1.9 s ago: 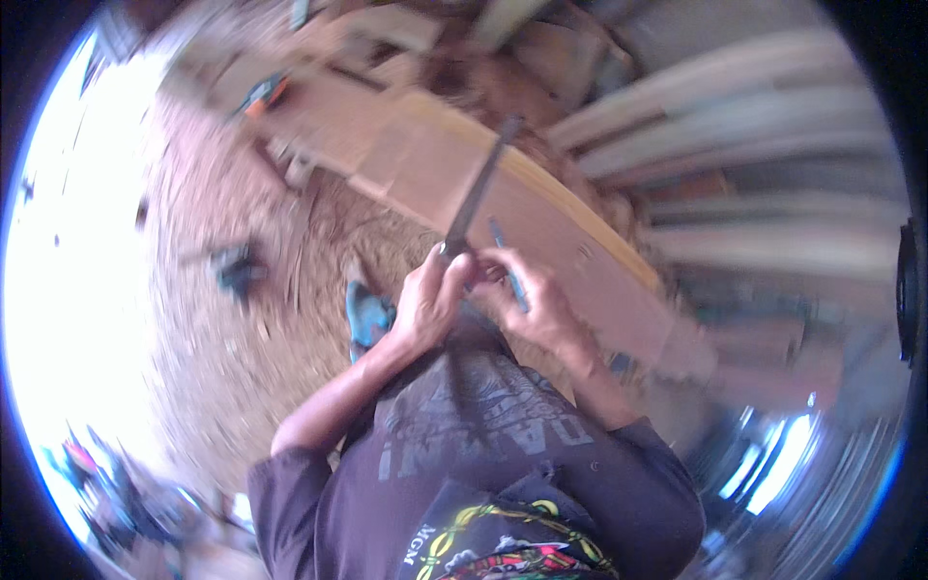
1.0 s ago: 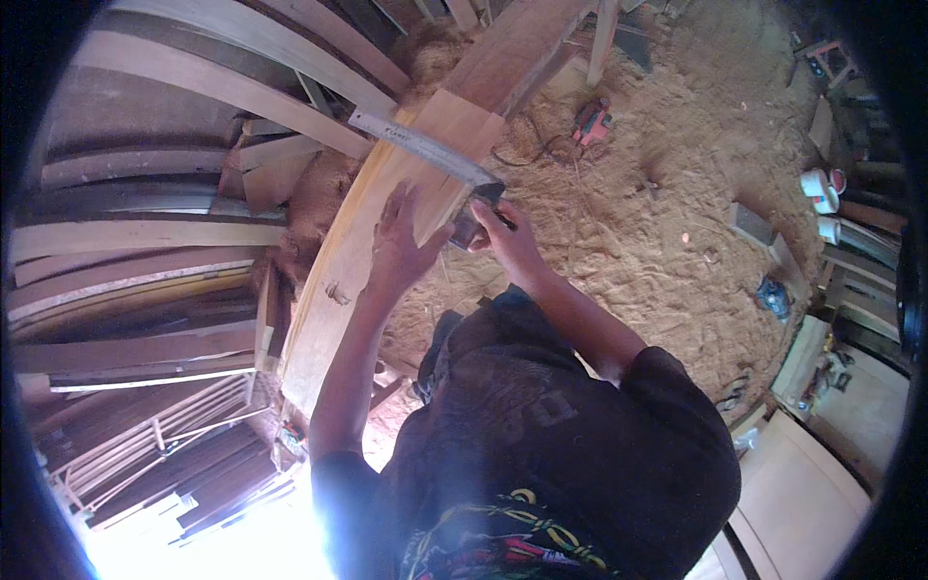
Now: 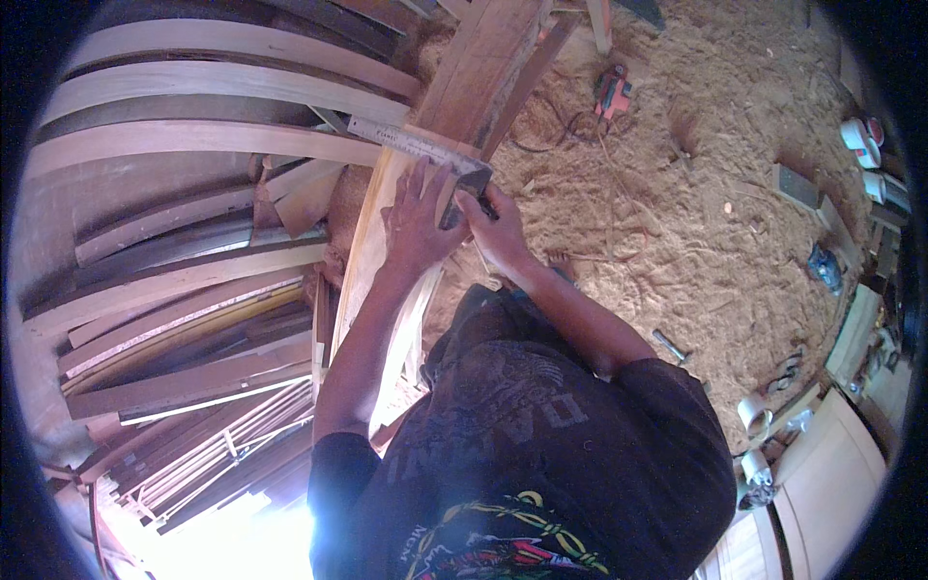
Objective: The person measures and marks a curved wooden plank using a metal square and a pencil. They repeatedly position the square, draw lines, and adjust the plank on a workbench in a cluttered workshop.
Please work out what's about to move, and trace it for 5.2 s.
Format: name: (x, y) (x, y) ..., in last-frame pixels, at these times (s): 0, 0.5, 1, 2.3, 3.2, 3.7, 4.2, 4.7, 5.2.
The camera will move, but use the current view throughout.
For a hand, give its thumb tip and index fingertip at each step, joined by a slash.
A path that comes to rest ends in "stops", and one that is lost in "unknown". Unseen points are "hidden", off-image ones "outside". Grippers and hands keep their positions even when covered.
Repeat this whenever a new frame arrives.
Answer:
metal try square: (434, 149) (433, 146) (438, 147) (419, 189) (421, 184) stops
dark pencil: (486, 207) (471, 114) (483, 128) (479, 235) (478, 238) (478, 235) (448, 145) (477, 168) (389, 129)
left hand: (470, 221)/(448, 164) (484, 224)/(458, 167) (488, 225)/(460, 167) (460, 249)/(436, 199) (461, 250)/(441, 198) (464, 250)/(443, 199) (472, 251)/(453, 199) stops
right hand: (461, 196)/(461, 200) (450, 120)/(450, 116) (469, 140)/(472, 137) (449, 229)/(446, 228) (452, 226)/(449, 228) (454, 228)/(452, 231) (432, 151)/(432, 147) (462, 179)/(472, 173) (381, 144)/(398, 136)

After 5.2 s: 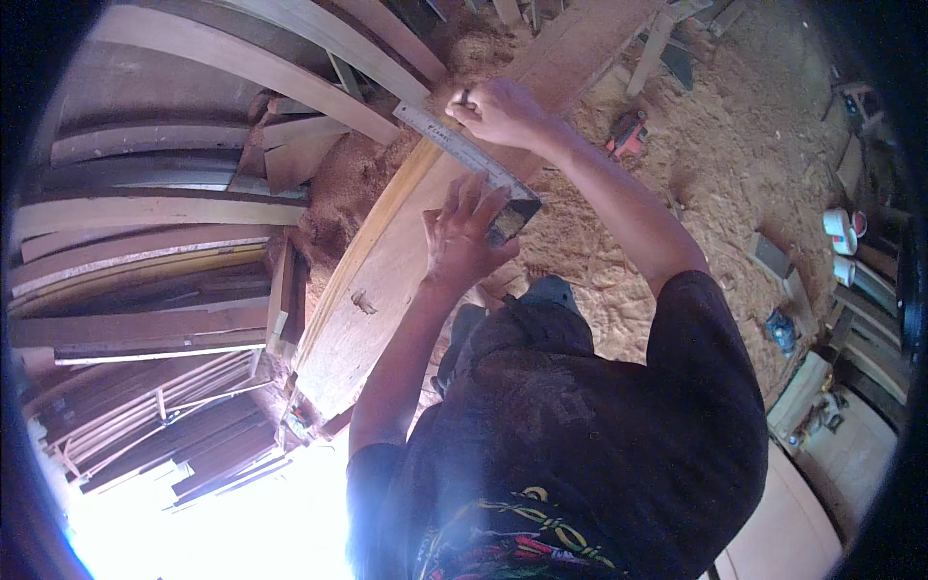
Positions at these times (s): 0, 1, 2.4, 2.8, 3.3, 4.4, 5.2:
metal try square: (478, 162) (367, 303) (274, 335) (359, 414) hidden (311, 361) (323, 359)
dark pencil: (464, 100) (582, 140) hidden (435, 80) hidden hidden hidden
wooden plank with a knot: (397, 261) (425, 234) (256, 158) (424, 104) (469, 96) (301, 202) (332, 256)
left hand: (507, 247)/(503, 191) (413, 339)/(391, 321) (312, 321)/(301, 331) (362, 409)/(362, 418) (356, 375)/(357, 384) (339, 346)/(330, 363) (342, 342)/(332, 361)
right hand: (452, 112)/(467, 110) (550, 141)/(558, 132) (293, 71)/(302, 39) (468, 97)/(445, 84) (493, 87)/(499, 76) (319, 133)/(322, 120) (346, 221)/(365, 207)

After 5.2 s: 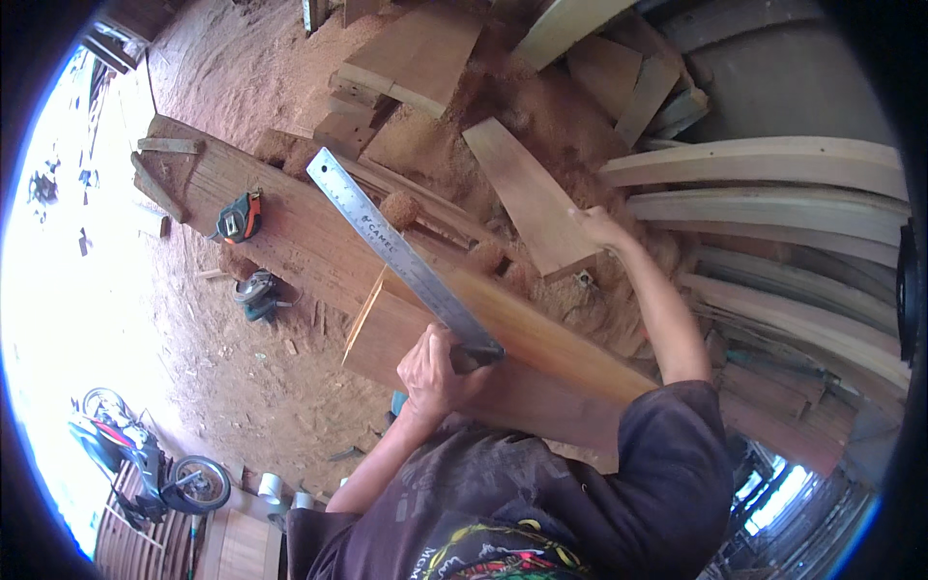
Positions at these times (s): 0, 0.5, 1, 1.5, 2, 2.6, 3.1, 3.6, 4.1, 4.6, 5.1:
metal try square: (418, 275) (401, 281) (403, 283) (396, 280) (403, 275) (392, 283) (373, 287) (358, 422) (392, 439) (369, 432) (366, 403)
wooden plank with a knot: (532, 196) (498, 181) (478, 173) (497, 171) (471, 172) (475, 170) (475, 170) hidden hidden hidden hidden
left hand: (492, 352)/(455, 341) (486, 353)/(448, 343) (484, 353)/(447, 343) (481, 351)/(442, 343) (481, 348)/(443, 340) (465, 336)/(422, 334) (437, 316)/(397, 323) (392, 421)/(377, 430) (419, 433)/(414, 439) (401, 419)/(398, 428) (399, 404)/(391, 410)
right hand: (571, 209)/(578, 225) (519, 194)/(517, 208) (499, 187)/(506, 200) (509, 179)/(508, 192) (495, 175)/(500, 189) (602, 247)/(592, 245) (528, 469)/(515, 458) (498, 391)/(497, 384) (516, 246)/(519, 239) (527, 176)/(532, 171) (538, 268)/(541, 257)

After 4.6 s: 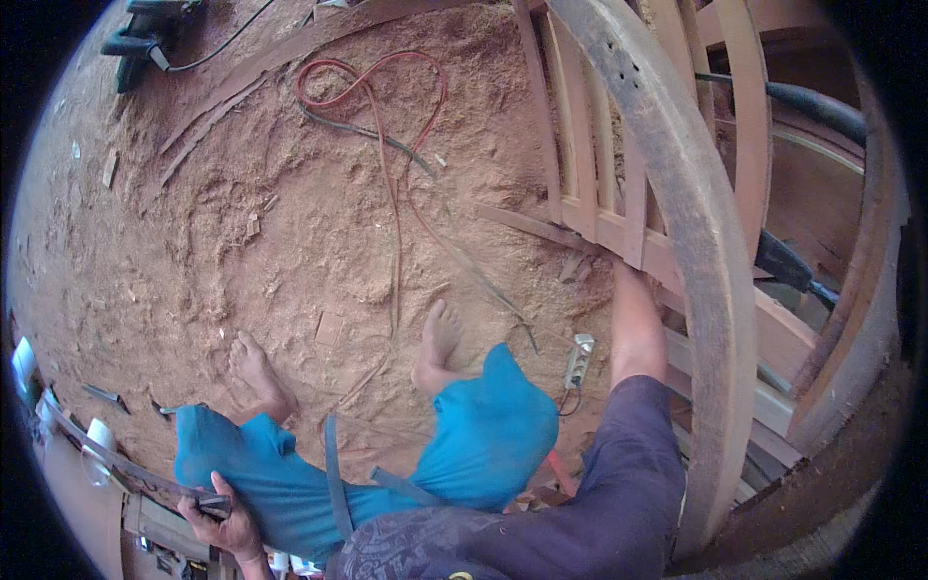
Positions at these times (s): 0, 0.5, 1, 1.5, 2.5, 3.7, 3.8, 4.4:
metal try square: (138, 471) (150, 403) (169, 434) hidden hidden hidden hidden hidden
dark pencil: hidden hidden (536, 512) outside hidden hidden hidden hidden
left hand: (210, 477)/(200, 492) (216, 446)/(195, 448) (176, 434)/(183, 433) (65, 470)/(73, 445) unknown
right hand: (617, 224)/(622, 225) (546, 338)/(556, 327) (523, 528)/(527, 512) unknown

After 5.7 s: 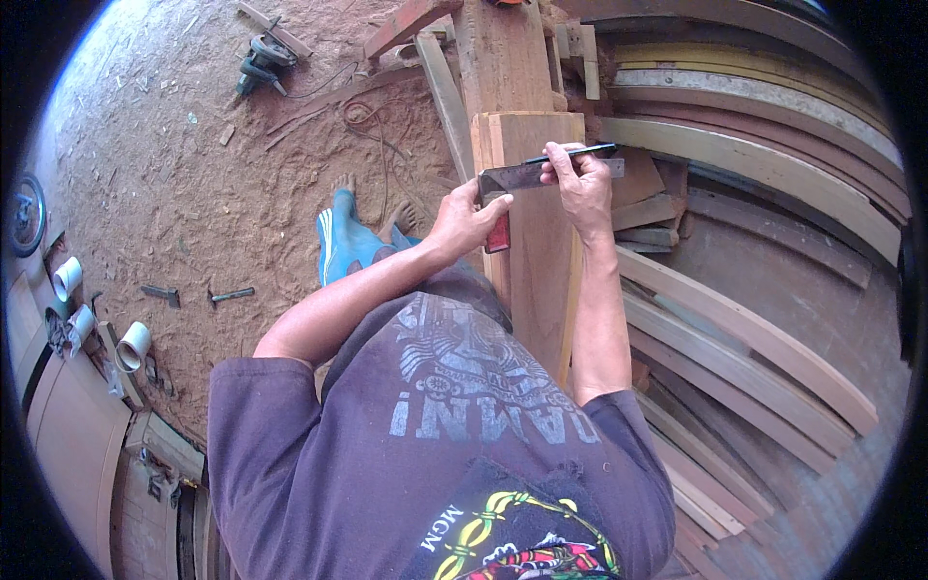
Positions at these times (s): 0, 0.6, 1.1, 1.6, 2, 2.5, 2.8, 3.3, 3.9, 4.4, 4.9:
metal try square: (529, 175) (528, 175) (570, 168) (516, 210) (540, 303) (517, 392) (532, 395) stops
dark pencil: (570, 154) (579, 156) (497, 163) (502, 254) (490, 341) (462, 400) (482, 391) (486, 388) (469, 422) (546, 411) (525, 416)
left hand: (506, 200)/(502, 192) (500, 201)/(492, 195) (495, 200)/(488, 194) (467, 226)/(466, 216) (508, 345)/(514, 318) (487, 386)/(524, 380) (483, 387)/(519, 391) (490, 380)/(521, 391) (482, 380)/(516, 387) (480, 387)/(514, 394) (478, 386)/(512, 394)
right hand: (551, 147)/(545, 155) (560, 147)/(553, 154) (494, 166)/(504, 165) (437, 263)/(440, 235) (475, 330)/(494, 328) (479, 395)/(474, 384) (501, 392)/(497, 378) (504, 389)/(502, 375) (489, 420)/(491, 408) (554, 408)/(551, 400) (528, 412)/(514, 412)

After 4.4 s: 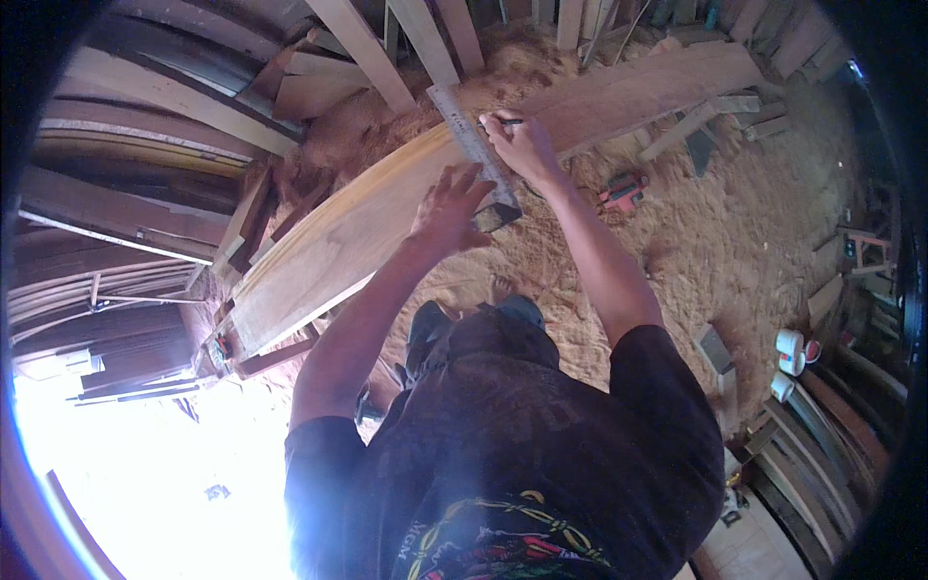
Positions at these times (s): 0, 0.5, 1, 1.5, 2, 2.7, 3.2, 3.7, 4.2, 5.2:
metal try square: (478, 152) (479, 150) (473, 150) (478, 155) (451, 175) stops
dark pencil: (505, 122) (520, 152) (514, 160) (502, 228) (474, 242) (474, 239) (473, 239) (474, 239) (476, 240) (479, 135)
left hand: (482, 240)/(491, 183) (483, 242)/(492, 186) (478, 242)/(486, 185) (477, 243)/(480, 181) (457, 254)/(457, 192) (453, 249)/(460, 195) (452, 251)/(461, 192) (454, 248)/(463, 193) (458, 253)/(462, 193) (462, 255)/(473, 202)
right hand: (486, 118)/(489, 118) (504, 158)/(522, 169) (490, 154)/(493, 150) (482, 211)/(475, 225) (451, 226)/(449, 238) (451, 224)/(447, 233) (452, 222)/(448, 231) (451, 222)/(446, 226) (452, 223)/(447, 228) (461, 139)/(462, 134)

